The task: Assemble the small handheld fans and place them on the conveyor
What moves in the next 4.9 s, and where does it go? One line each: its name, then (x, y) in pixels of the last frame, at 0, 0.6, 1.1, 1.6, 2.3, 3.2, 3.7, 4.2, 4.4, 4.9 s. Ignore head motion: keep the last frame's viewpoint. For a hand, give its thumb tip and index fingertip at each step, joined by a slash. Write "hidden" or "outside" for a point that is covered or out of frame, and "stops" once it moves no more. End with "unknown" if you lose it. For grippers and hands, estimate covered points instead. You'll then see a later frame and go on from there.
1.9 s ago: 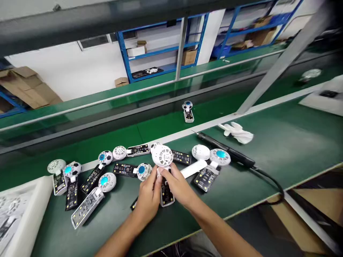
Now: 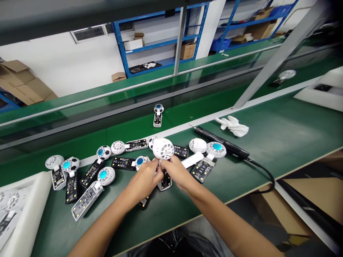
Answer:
white handheld fan with white handle: (164, 162) (168, 153) (168, 154) (169, 152) (168, 152) (181, 149) (160, 165) (142, 173) (154, 176) (166, 194)
soccer-pattern fan with white handle: (158, 116) (158, 116) (158, 116) (158, 116) (158, 116) (103, 129) (129, 190) (126, 199) stops
left hand: (160, 167)/(162, 173) (164, 159)/(167, 158) (164, 161)/(167, 161) (165, 160)/(167, 162) (168, 160)/(171, 158) (111, 129)/(108, 126) (134, 195)/(129, 182) (149, 176)/(133, 152) (159, 178)/(145, 166) (156, 193)/(159, 194)
right hand: (162, 162)/(155, 156) (165, 155)/(161, 150) (161, 154)/(163, 154) (167, 158)/(166, 156) (169, 158)/(162, 152) (184, 147)/(183, 145) (165, 162)/(162, 160) (155, 174)/(145, 169) (165, 172)/(159, 167) (167, 190)/(165, 182)

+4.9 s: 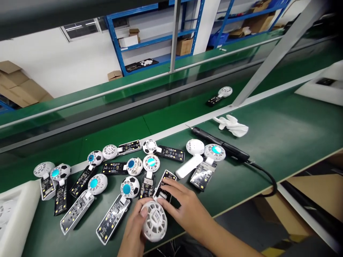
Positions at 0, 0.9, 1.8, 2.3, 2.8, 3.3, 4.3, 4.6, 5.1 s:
white handheld fan with white handle: (159, 206) (176, 230) (179, 231) (176, 238) (175, 239) (174, 239) (172, 233) (168, 217) (176, 210)
left hand: (148, 206)/(152, 205) (171, 227)/(176, 242) (176, 236)/(177, 223) (175, 232)/(177, 225) (166, 231)/(167, 225) (174, 237)/(168, 214) (170, 226)/(167, 209) (172, 220)/(162, 192) (175, 199)/(173, 181)
right hand: (161, 200)/(159, 190) (171, 243)/(167, 212) (178, 237)/(170, 216) (181, 236)/(168, 214) (179, 255)/(167, 209) (175, 249)/(165, 217) (186, 230)/(178, 196) (181, 205)/(172, 188) (182, 190)/(180, 184)

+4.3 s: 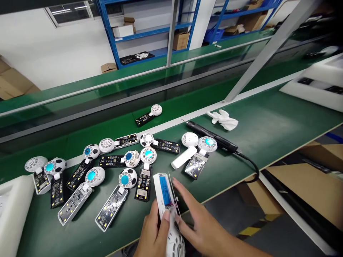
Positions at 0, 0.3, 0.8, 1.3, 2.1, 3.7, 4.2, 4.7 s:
white handheld fan with white handle: (170, 214) (167, 198) (174, 193) (173, 193) (171, 196) (112, 130) (71, 137) (71, 137)
white fan with black handle: (149, 115) (149, 115) (149, 115) (149, 115) (149, 115) (149, 115) (60, 143) (76, 135)
left hand: (166, 211)/(164, 197) (169, 205)/(159, 181) (172, 187)/(169, 171) (174, 187)/(176, 195) (165, 201)/(177, 202) (122, 122)/(124, 123) (73, 139)/(70, 137) (108, 142)/(101, 140)
right hand: (181, 213)/(175, 184) (177, 191)/(169, 177) (178, 178)/(176, 173) (177, 181)/(175, 178) (178, 192)/(178, 182) unknown

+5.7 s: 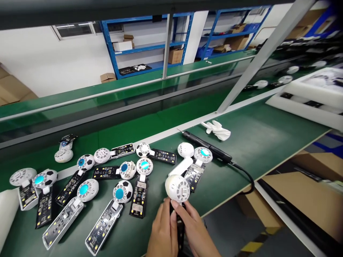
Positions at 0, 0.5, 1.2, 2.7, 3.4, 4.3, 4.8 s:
white fan with black handle: (177, 207) (180, 229) (182, 247) (181, 241) (171, 223) (176, 213) (166, 206)
left hand: (171, 214)/(169, 196) (171, 238)/(173, 219) (175, 247)/(178, 226) (179, 244)/(181, 236) (165, 218)/(167, 210) (169, 217)/(169, 200) (159, 217)/(153, 196)
right hand: (173, 197)/(167, 191) (173, 222)/(168, 216) (178, 239)/(171, 223) (183, 255)/outside (172, 232)/(182, 232) (178, 217)/(182, 209) (171, 212)/(159, 201)

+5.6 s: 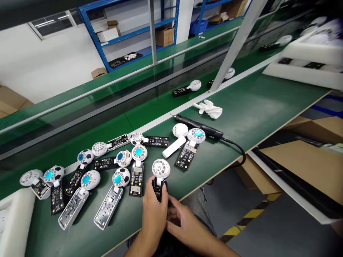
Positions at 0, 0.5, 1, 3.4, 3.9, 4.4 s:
white fan with black handle: (160, 184) (156, 188) (157, 184) (60, 130) (18, 147) (18, 147)
white fan with black handle: (187, 89) (187, 89) (187, 89) (187, 89) (113, 109) (133, 122)
left hand: (161, 186)/(155, 176) (155, 179)/(152, 172) (163, 207)/(147, 183) (86, 137)/(87, 136) (126, 120)/(124, 116) (143, 138)/(136, 132)
right hand: (164, 226)/(158, 197) (165, 210)/(163, 188) (160, 185)/(155, 189) unknown

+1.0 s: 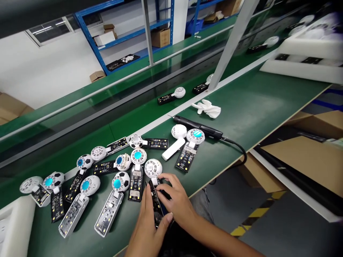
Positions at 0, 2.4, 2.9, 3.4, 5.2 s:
white fan with black handle: (156, 189) (55, 139) (12, 158) stops
white fan with black handle: (171, 96) (171, 96) (123, 119) (139, 131) (172, 213)
left hand: (164, 211)/(147, 187) (84, 142)/(86, 140) (125, 123)/(123, 119) (142, 141)/(134, 135) (169, 224)/(173, 213)

